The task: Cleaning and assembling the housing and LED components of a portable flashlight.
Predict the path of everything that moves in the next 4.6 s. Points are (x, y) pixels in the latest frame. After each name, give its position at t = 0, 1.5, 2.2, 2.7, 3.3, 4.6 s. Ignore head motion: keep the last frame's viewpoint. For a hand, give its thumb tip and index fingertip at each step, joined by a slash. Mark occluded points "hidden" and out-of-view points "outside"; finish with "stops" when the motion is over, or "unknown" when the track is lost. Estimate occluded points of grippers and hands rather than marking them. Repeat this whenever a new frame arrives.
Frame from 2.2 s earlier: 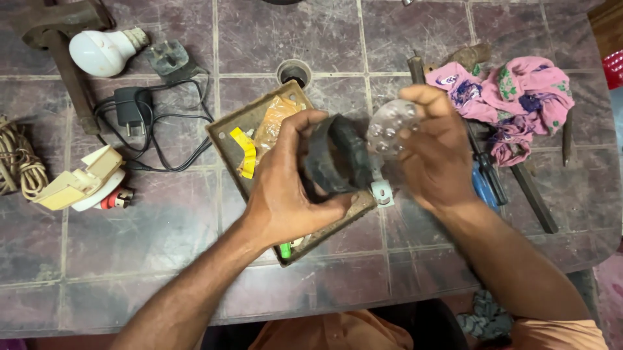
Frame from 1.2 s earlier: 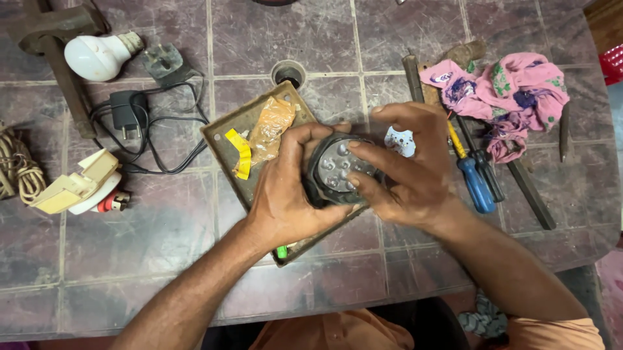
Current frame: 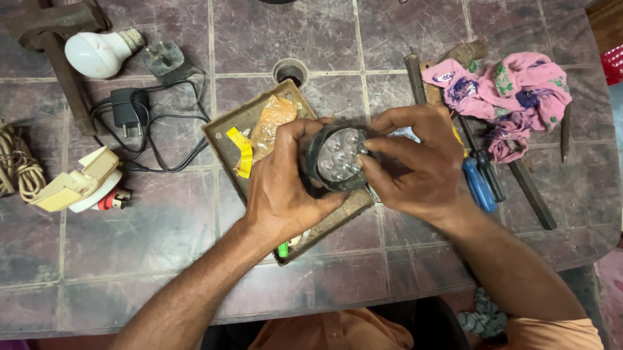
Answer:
black finned flashlight housing: (311, 167) (313, 171) (307, 164) (308, 241) (306, 213) (289, 188)
black bezel ring: (340, 157) (345, 163) (342, 150) (366, 176) (320, 135) (292, 108)
clear multi-lens disc: (342, 156) (345, 163) (342, 150) (366, 176) hidden (335, 149)
left hand: (350, 187)/(314, 129) (358, 197)/(317, 131) (359, 188)/(295, 130) (354, 187)/(354, 156) (332, 161)/(318, 130) (280, 122)/(286, 98)
right hand: (362, 154)/(372, 143) (364, 159)/(377, 152) (371, 156)/(369, 118) (371, 149)/(359, 137) (379, 131)/(365, 114) (355, 160)/(352, 158)

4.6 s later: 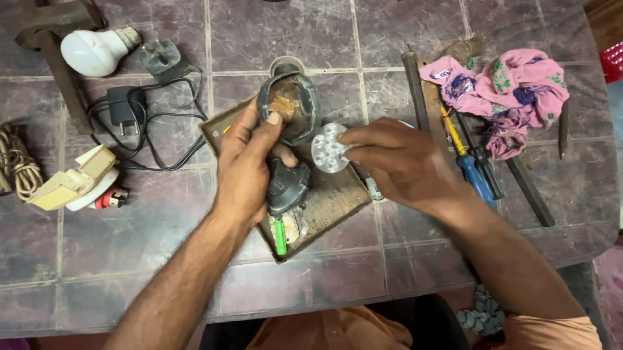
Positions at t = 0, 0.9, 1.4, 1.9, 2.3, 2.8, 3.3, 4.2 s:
black finned flashlight housing: (286, 187) (286, 188) (304, 208) (309, 217) (311, 220) (308, 212) (310, 215) (311, 209)
black bezel ring: (289, 107) (294, 104) (333, 135) (345, 148) (348, 153) (342, 144) (343, 141) (338, 135)
clear multi-lens disc: (332, 148) (341, 172) (379, 118) (348, 149) (349, 154) (343, 146) (343, 142) (338, 138)
left hand: (277, 120)/(283, 97) (263, 110)/(284, 98) (311, 140)/(311, 114) (321, 151)/(323, 127) (327, 155)/(332, 134) (319, 147)/(325, 124) (314, 144)/(326, 131) (311, 140)/(325, 132)
right hand: (353, 159)/(349, 157) (356, 195)/(344, 173) (383, 130)/(389, 91) (366, 142)/(363, 121) (362, 139)/(360, 128) (346, 170)/(351, 123) (350, 155)/(357, 125) (352, 149)/(362, 124)

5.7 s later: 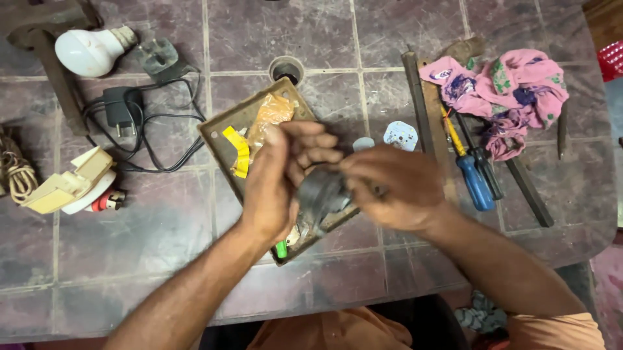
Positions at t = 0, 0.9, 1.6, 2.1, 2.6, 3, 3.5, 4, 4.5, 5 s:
black finned flashlight housing: (322, 194) (304, 148) (310, 147) (298, 134) (298, 135) (299, 135) (337, 156) (353, 160) (347, 160) (337, 162)
flat metal mounting bracket: (364, 147) (364, 147) (364, 147) (364, 147) (368, 173) (382, 126) (414, 131) (379, 163) (360, 157) (353, 162)
left hand: (269, 131)/(316, 130) (272, 117)/(305, 115) (275, 117)/(308, 114) (259, 105)/(302, 101) (250, 109)/(300, 104) (246, 110)/(302, 116) (330, 195)/(342, 139) (329, 159)/(348, 122) (321, 160)/(348, 131) (331, 165)/(342, 135)
right hand: (345, 176)/(349, 165) (350, 127)/(349, 103) (361, 149)/(352, 116) (390, 169)/(381, 132) (372, 201)/(362, 136) (397, 155)/(393, 104) (438, 128)/(445, 113) (414, 143)/(414, 142) (392, 149)/(400, 138) (386, 155)/(391, 143)

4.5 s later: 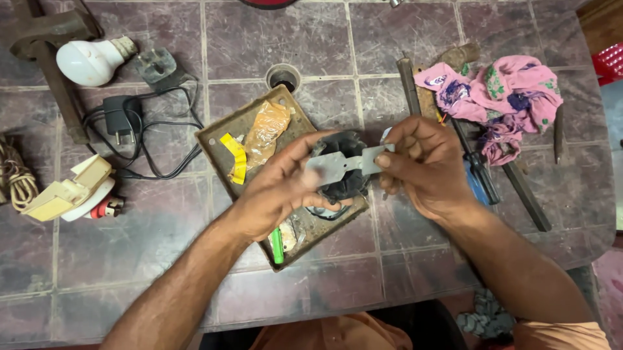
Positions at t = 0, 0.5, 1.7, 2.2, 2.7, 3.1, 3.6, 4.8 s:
black finned flashlight housing: (339, 167) (330, 169) (319, 169) (324, 172) (323, 172) (295, 150) (289, 144) (293, 147)
flat metal mounting bracket: (351, 163) (344, 168) (350, 163) (351, 168) (349, 166) (325, 142) (316, 132) (320, 135)
left hand: (311, 168)/(339, 138) (323, 172)/(334, 141) (328, 172)/(327, 148) (332, 176)/(332, 148) (330, 177)/(330, 148) (307, 152)/(309, 127) (297, 141)/(299, 120) (303, 145)/(304, 123)
right hand: (384, 155)/(391, 144) (378, 161)/(383, 148) (382, 162)/(381, 145) (382, 162)/(380, 149) (380, 163)/(378, 148) (486, 104)/(466, 94) (437, 118)/(431, 111) (399, 117)/(399, 117)

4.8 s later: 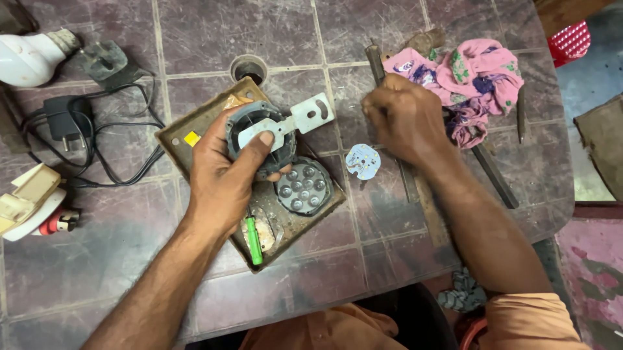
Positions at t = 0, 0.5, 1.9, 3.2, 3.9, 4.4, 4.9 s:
black finned flashlight housing: (260, 139) (266, 139) (170, 109) (193, 109) (211, 116) (212, 119) (228, 122)
black bezel ring: (303, 187) (303, 187) (303, 187) (280, 189) (284, 184) stops
flat metal mounting bracket: (287, 124) (292, 125) (190, 79) (217, 87) (235, 97) (238, 98) (250, 103)
left hand: (270, 136)/(269, 112) (273, 136)/(274, 116) (173, 100)/(182, 87) (196, 105)/(198, 90) (214, 111)/(218, 98) (216, 113)/(218, 99) (231, 118)/(231, 97)
right hand: (368, 103)/(368, 103) (418, 88)/(411, 92) (418, 145)/(400, 139) (278, 202)/(260, 182) (361, 105)/(348, 102) (360, 76)/(353, 69) (352, 87)/(345, 85)

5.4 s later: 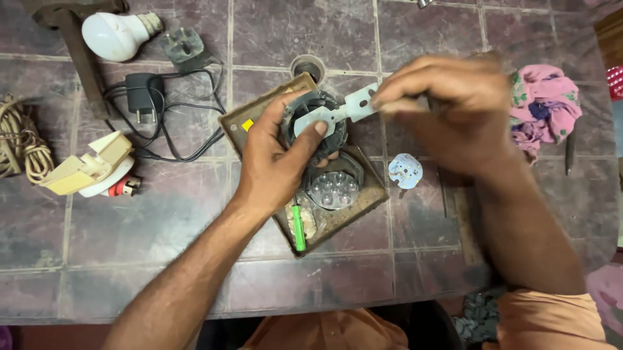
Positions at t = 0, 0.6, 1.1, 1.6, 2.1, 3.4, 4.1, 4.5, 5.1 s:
black finned flashlight housing: (314, 124) (320, 127) (321, 129) (320, 126) (316, 127) (308, 126) (305, 121) (308, 129) (328, 146)
flat metal mounting bracket: (339, 114) (327, 122) (326, 124) (339, 111) (336, 111) (332, 111) (328, 109) (330, 118) (349, 142)
green-handled screwdriver: (298, 227) (298, 227) (298, 227) (298, 227) (298, 227) (298, 227) (384, 171) (474, 112) (427, 105)
left hand: (322, 126)/(318, 99) (329, 132)/(320, 100) (328, 133)/(323, 106) (329, 133)/(320, 103) (326, 131)/(313, 103) (318, 126)/(314, 99) (313, 122)/(309, 96) (313, 127)/(315, 109) (334, 145)/(340, 136)
right hand: (381, 100)/(386, 104) (342, 126)/(344, 121) (336, 127)/(342, 120) (335, 123)/(347, 117) (335, 125)/(338, 118) (515, 123)/(507, 120) (305, 255)/(301, 242) (469, 115)/(484, 91) (417, 119)/(465, 79)

